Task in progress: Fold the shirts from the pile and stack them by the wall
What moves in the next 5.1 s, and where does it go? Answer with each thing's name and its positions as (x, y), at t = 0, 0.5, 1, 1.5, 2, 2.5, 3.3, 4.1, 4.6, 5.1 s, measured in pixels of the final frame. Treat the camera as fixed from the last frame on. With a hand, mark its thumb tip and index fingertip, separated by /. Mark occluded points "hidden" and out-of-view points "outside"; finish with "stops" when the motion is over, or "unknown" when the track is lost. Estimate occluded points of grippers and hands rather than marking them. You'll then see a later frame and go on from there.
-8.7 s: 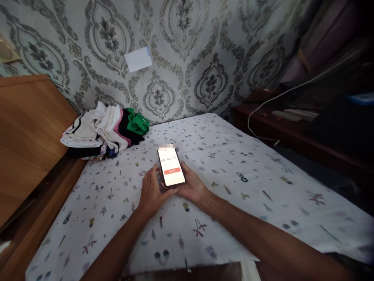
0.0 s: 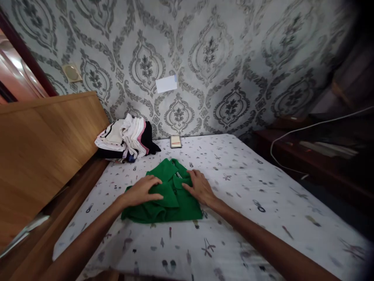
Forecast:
green polo shirt: (167, 193) (166, 192) (172, 196) (173, 185) (170, 180) (173, 206) (173, 199) (173, 201) (175, 210) (172, 213)
left hand: (160, 194)/(160, 188) (115, 167)/(111, 169) (137, 176)/(136, 176) (145, 164)/(146, 163) (139, 198)/(144, 198) (133, 236)/(132, 235) (134, 160)/(132, 159) (119, 200)/(115, 202) (128, 210)/(131, 208) unknown
right hand: (185, 183)/(185, 174) (208, 185)/(210, 188) (197, 171)/(192, 168) (203, 160)/(202, 154) (204, 206)/(198, 205) (223, 250)/(223, 254) (131, 241)/(123, 242) (128, 215)/(125, 210) (131, 182)/(130, 178) (129, 184)/(130, 177)

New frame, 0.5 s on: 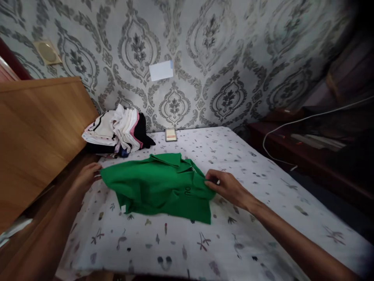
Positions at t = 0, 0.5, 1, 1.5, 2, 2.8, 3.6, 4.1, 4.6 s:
green polo shirt: (161, 187) (167, 190) (168, 180) (166, 175) (169, 202) (168, 194) (169, 196) (171, 204) (167, 207)
left hand: (105, 164)/(101, 167) (130, 172)/(129, 172) (138, 160)/(140, 158) (133, 196)/(138, 196) (126, 238)/(125, 238) (127, 155)/(125, 155) (112, 199)/(107, 201) (121, 210)/(124, 207) unknown
right hand: (205, 180)/(207, 183) (193, 165)/(188, 162) (198, 154)/(198, 148) (200, 201)/(194, 200) (220, 247)/(219, 250) (125, 244)/(116, 246) (122, 215)/(118, 210) (124, 179)/(123, 174) (122, 181)/(123, 174)

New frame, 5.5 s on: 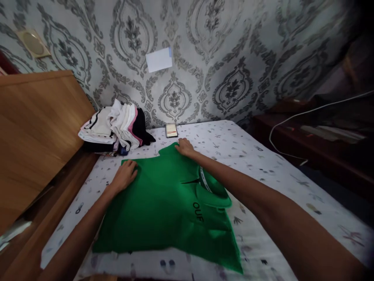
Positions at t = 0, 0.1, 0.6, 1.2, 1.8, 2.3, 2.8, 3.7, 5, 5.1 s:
green polo shirt: (167, 205) (165, 206) (164, 205) (169, 205) (170, 203) (161, 200) (161, 200) (163, 195) (159, 207) (160, 207)
left hand: (134, 170)/(136, 168) (128, 172)/(131, 168) (119, 171)/(123, 170) (168, 149)/(165, 148) (199, 164)/(204, 164) (198, 160)/(199, 159) (199, 164)/(198, 159) (183, 229)/(187, 222) (116, 175)/(119, 175) (115, 178)/(120, 179)
right hand: (175, 146)/(177, 143) (173, 145)/(176, 141) (180, 139)/(180, 139) (200, 150)/(197, 150) (214, 169)/(215, 173) (217, 185)/(219, 186) (222, 185)/(218, 182) (217, 187)/(207, 184) (185, 162)/(184, 160) (189, 173)/(185, 172)

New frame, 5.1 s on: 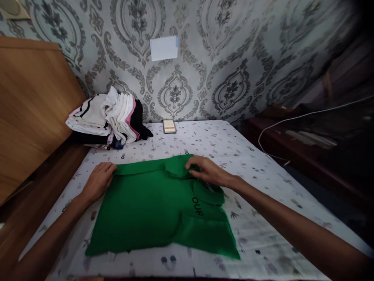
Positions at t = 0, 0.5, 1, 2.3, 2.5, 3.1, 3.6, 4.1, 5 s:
green polo shirt: (161, 205) (162, 206) (162, 202) (159, 193) (159, 192) (159, 191) (161, 191) (166, 192) (179, 189)
left hand: (111, 173)/(116, 174) (119, 170)/(120, 170) (132, 172)/(129, 160) (116, 225)/(114, 225) (112, 218)/(111, 218) (135, 211)/(137, 190) (131, 205)/(133, 188) (111, 164)/(110, 164) (148, 142)/(145, 143)
right hand: (191, 170)/(187, 169) (183, 170)/(181, 171) (171, 169)/(169, 157) (186, 182)/(182, 180) (187, 181)/(183, 176) (160, 191)/(163, 172) (167, 189)/(167, 173) (99, 247)/(102, 233) (168, 203)/(168, 197)

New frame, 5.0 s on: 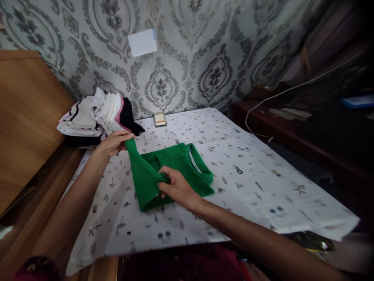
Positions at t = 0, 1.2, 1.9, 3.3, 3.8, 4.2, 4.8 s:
green polo shirt: (168, 173) (181, 173) stops
left hand: (136, 136)/(134, 137) (184, 140)/(181, 144) (178, 145)/(177, 143) (158, 220)/(170, 207) (147, 221)/(154, 220) (162, 202)/(160, 201) (163, 198)/(157, 201)
right hand: (158, 186)/(157, 181) (209, 184)/(209, 184) (182, 143)/(181, 136) (163, 168)/(160, 157) (163, 175)/(162, 162) (165, 177)/(161, 168) (174, 208)/(167, 205)

